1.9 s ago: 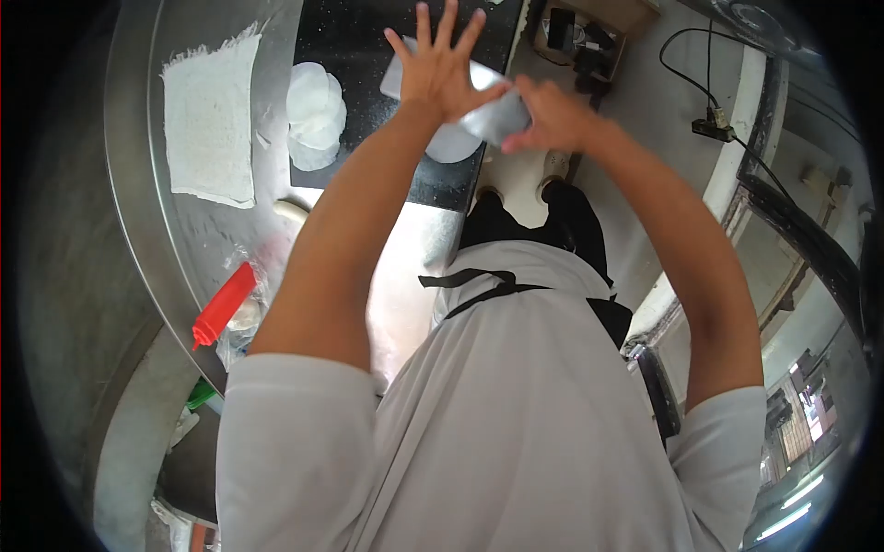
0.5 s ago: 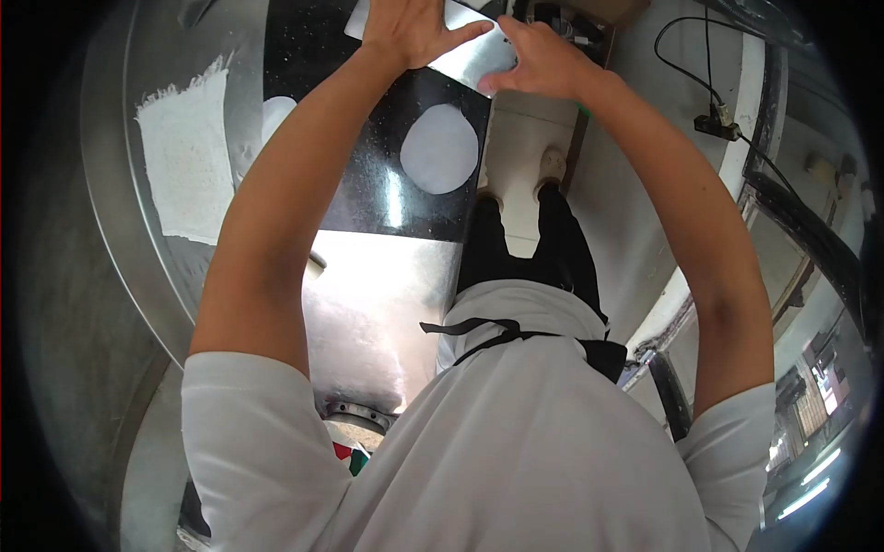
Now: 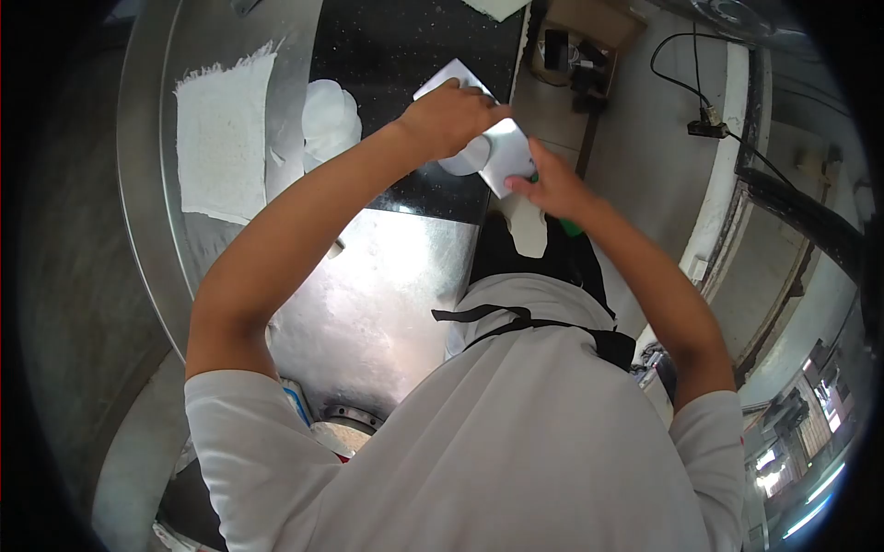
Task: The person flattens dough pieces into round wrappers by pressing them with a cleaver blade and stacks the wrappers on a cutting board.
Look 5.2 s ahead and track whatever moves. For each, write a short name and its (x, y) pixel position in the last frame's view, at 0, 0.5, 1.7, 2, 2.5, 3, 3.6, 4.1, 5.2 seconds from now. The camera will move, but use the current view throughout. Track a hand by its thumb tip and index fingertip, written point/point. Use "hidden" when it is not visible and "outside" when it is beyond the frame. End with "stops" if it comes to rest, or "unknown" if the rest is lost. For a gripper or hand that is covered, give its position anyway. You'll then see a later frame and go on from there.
green-handled cleaver: (495, 144) (484, 181) (477, 70) (465, 67) (408, 28) stops
round white dough wrapper: (466, 152) (460, 165) (434, 83) (385, 72) (391, 64) (393, 74) (383, 79) (376, 78) (370, 80)
left hand: (459, 132)/(488, 117) (442, 183)/(468, 154) (414, 64)/(401, 60) (369, 40)/(363, 44) (382, 38)/(370, 39) (376, 54)/(360, 57) (365, 62)/(351, 66) (358, 61)/(343, 67) (347, 70)/(331, 78)
right hand: (507, 182)/(521, 157) (498, 218)/(515, 193) (480, 116)/(486, 90) (479, 115)/(491, 70) (427, 34)/(427, 23) (385, 28)/(377, 35) (375, 50)/(369, 44) (367, 54)/(371, 57) (351, 55)/(355, 59)

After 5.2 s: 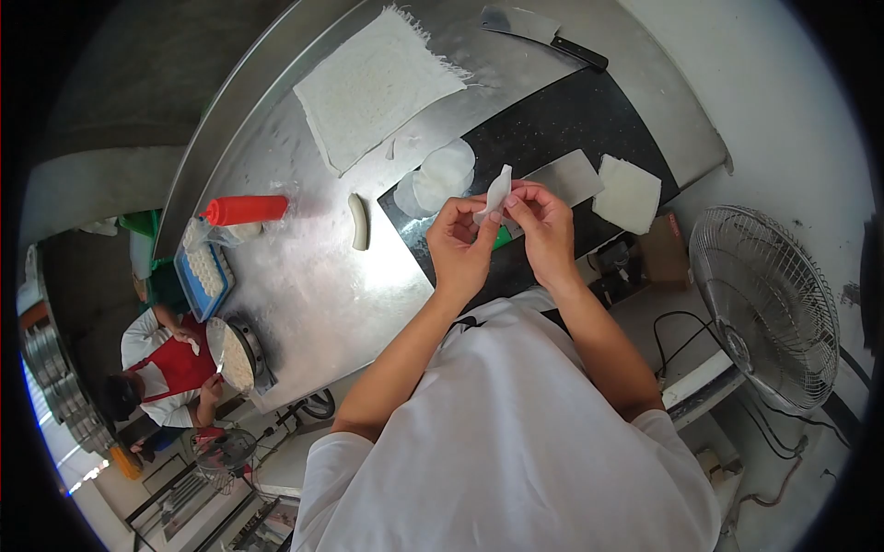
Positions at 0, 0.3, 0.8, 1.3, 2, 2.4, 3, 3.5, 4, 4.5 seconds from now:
round white dough wrapper: (496, 193) (496, 201) (497, 200) (495, 201) (493, 197) (491, 199) (488, 204) (492, 212) (497, 210) (491, 205)
left hand: (497, 212)/(486, 205) (486, 207)/(478, 202) (495, 215)/(487, 209) (490, 214)/(482, 209) (488, 213)/(478, 209) (484, 209)/(475, 205) (480, 208)/(471, 206) (481, 211)/(471, 210) (484, 208)/(475, 206) (487, 195)/(479, 191)
right hand: (507, 199)/(506, 200) (515, 201)/(511, 201) (505, 206)/(508, 205) (507, 209)/(505, 205) (499, 214)/(501, 206) (504, 214)/(503, 211) (500, 220)/(515, 190) (517, 214)/(519, 185) (537, 200)/(535, 184) (548, 192)/(542, 187)

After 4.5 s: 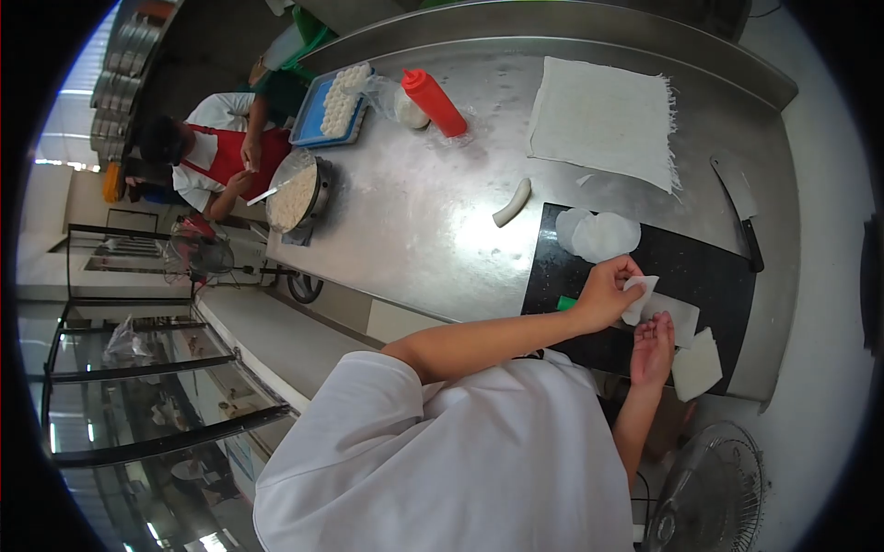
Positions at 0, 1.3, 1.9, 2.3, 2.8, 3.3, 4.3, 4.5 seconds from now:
green-handled cleaver: (660, 312) (660, 312) (660, 312) (660, 312) (660, 312) (660, 312) (654, 317) (640, 312)
round white dough wrapper: (638, 297) (583, 235) hidden hidden hidden hidden hidden hidden
stack of round white wrappers: (598, 235) (598, 235) (605, 237) (608, 233) (491, 199) (301, 111) (284, 115) (284, 115)
white dough log: (515, 204) (515, 204) (515, 204) (515, 204) (515, 204) (515, 204) (475, 217) (481, 211)
left hand: (643, 288)/(639, 281) (604, 239)/(587, 218) (615, 234)/(596, 215) (617, 232)/(604, 214) (534, 192)/(526, 191) (310, 104)/(312, 108) (461, 227)/(466, 206) (493, 228)/(478, 184)
right hand: (665, 320)/(663, 313) (669, 351)/(670, 344) (629, 363)/(631, 357) (575, 352)/(577, 347) (603, 352)/(604, 345) (546, 298)/(555, 295) (606, 324)/(628, 340) (587, 331)/(595, 327)

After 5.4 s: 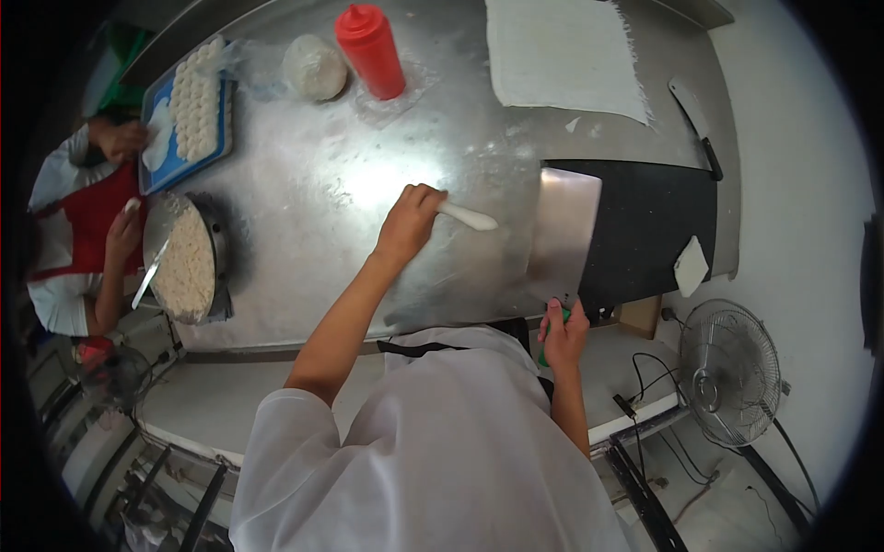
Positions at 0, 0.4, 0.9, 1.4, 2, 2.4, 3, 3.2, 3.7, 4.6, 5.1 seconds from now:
green-handled cleaver: (561, 255) (472, 241) (459, 218) (655, 363) (701, 314) (700, 283) (632, 363) (606, 353) (604, 305) (627, 291) (630, 287)
white dough log: (459, 213) (439, 219) (481, 200) stops
small white dough piece: hidden hidden (430, 215) (604, 287) hidden hidden (614, 285) (613, 296) (623, 299) (641, 306) (641, 306)
left hand: (443, 221)/(444, 191) (429, 237)/(425, 221) (427, 219)/(425, 205) (595, 281)/(607, 272) (620, 313)/(643, 267) (622, 322)/(638, 282) (669, 283)/(670, 251) (638, 296)/(655, 260) (607, 298)/(643, 262) (622, 299)/(666, 288) (624, 295)/(667, 283)
right hand: (552, 299)/(549, 304) (495, 282)/(507, 272) (475, 254)/(484, 250) (630, 379)/(623, 379) (689, 335)/(675, 330) (696, 297)/(679, 302) (618, 375)/(599, 382) (586, 366)/(576, 380) (580, 327)/(597, 319) (601, 307)/(613, 308) (599, 309)/(616, 306)

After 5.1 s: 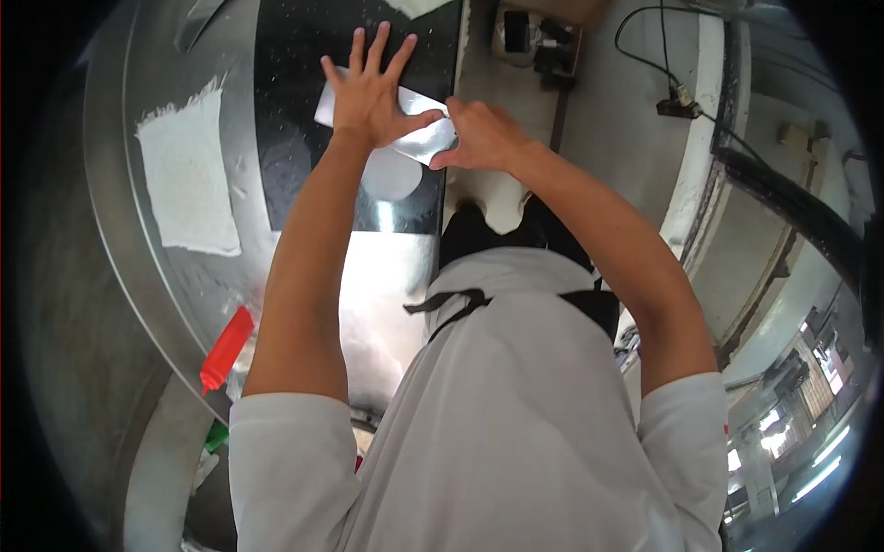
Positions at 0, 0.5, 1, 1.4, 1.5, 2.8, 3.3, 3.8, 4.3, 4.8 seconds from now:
green-handled cleaver: (412, 121) (410, 120) (419, 126) (421, 107) (410, 158) (426, 218) (425, 131) (405, 144) (329, 302) (322, 305)
white dough log: (312, 289) (312, 289) (312, 289) (312, 289) (312, 289) (312, 289) (312, 289) (312, 289) (328, 303) (327, 297)
small white dough piece: (391, 172) (391, 172) (391, 172) (391, 172) (391, 172) (371, 195) outside outside stops
left hand: (434, 118)/(418, 41) (435, 107)/(403, 35) (444, 110)/(417, 38) (449, 102)/(421, 30) (428, 151)/(424, 80) (365, 177)/(370, 167) outside (279, 273)/(259, 268) (330, 318)/(318, 320) (315, 327)/(305, 327)
right hand: (437, 176)/(454, 129) (443, 160)/(456, 111) (450, 170)/(464, 119) (450, 155)/(468, 104) (438, 200)/(459, 150) (456, 249)/(466, 213) (473, 144)/(478, 116) (454, 148)/(453, 128) (362, 306)/(349, 285) (355, 312)/(347, 295)

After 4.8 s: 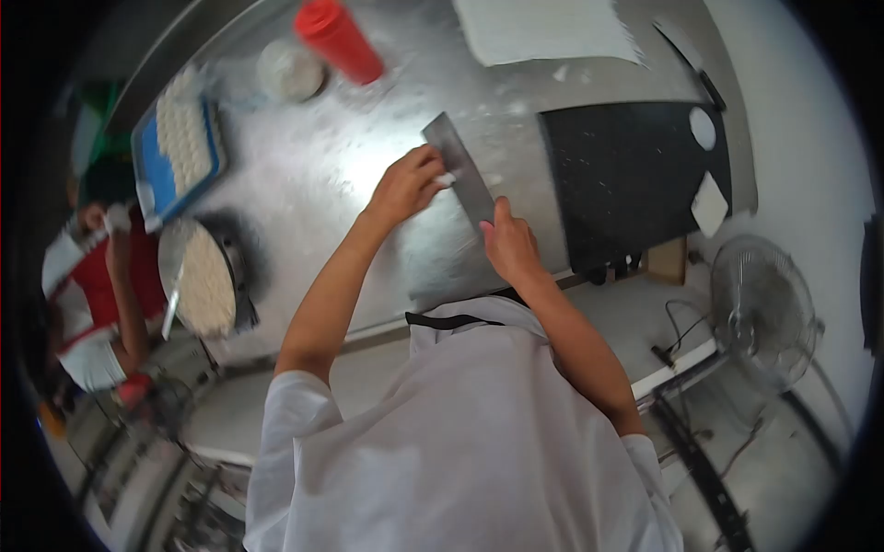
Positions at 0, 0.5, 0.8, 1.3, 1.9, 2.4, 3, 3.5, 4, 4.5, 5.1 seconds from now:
green-handled cleaver: (466, 182) (678, 313) (673, 312) (686, 227) (681, 284) (615, 268) (644, 233) (633, 242) (643, 245) (647, 236) (638, 239)
small white dough piece: (445, 178) (574, 219) (618, 237) stops
left hand: (440, 181)/(441, 169) (609, 232)/(615, 223) (610, 230)/(621, 217) (647, 259)/(658, 212) (668, 246)/(668, 212) (680, 227)/(681, 183) (651, 247)/(684, 214) (637, 260)/(676, 242) (664, 259)/(688, 227) (661, 250)/(690, 211) (650, 257)/(681, 227)
right hand: (483, 227)/(497, 211) (648, 332)/(649, 333) (657, 324)/(656, 326) (685, 241)/(675, 249) (675, 298)/(661, 315) (605, 301)/(608, 295) (626, 263)/(645, 252) (610, 271)/(634, 267) (625, 275)/(646, 264) (633, 267)/(654, 252) (619, 265)/(642, 256)

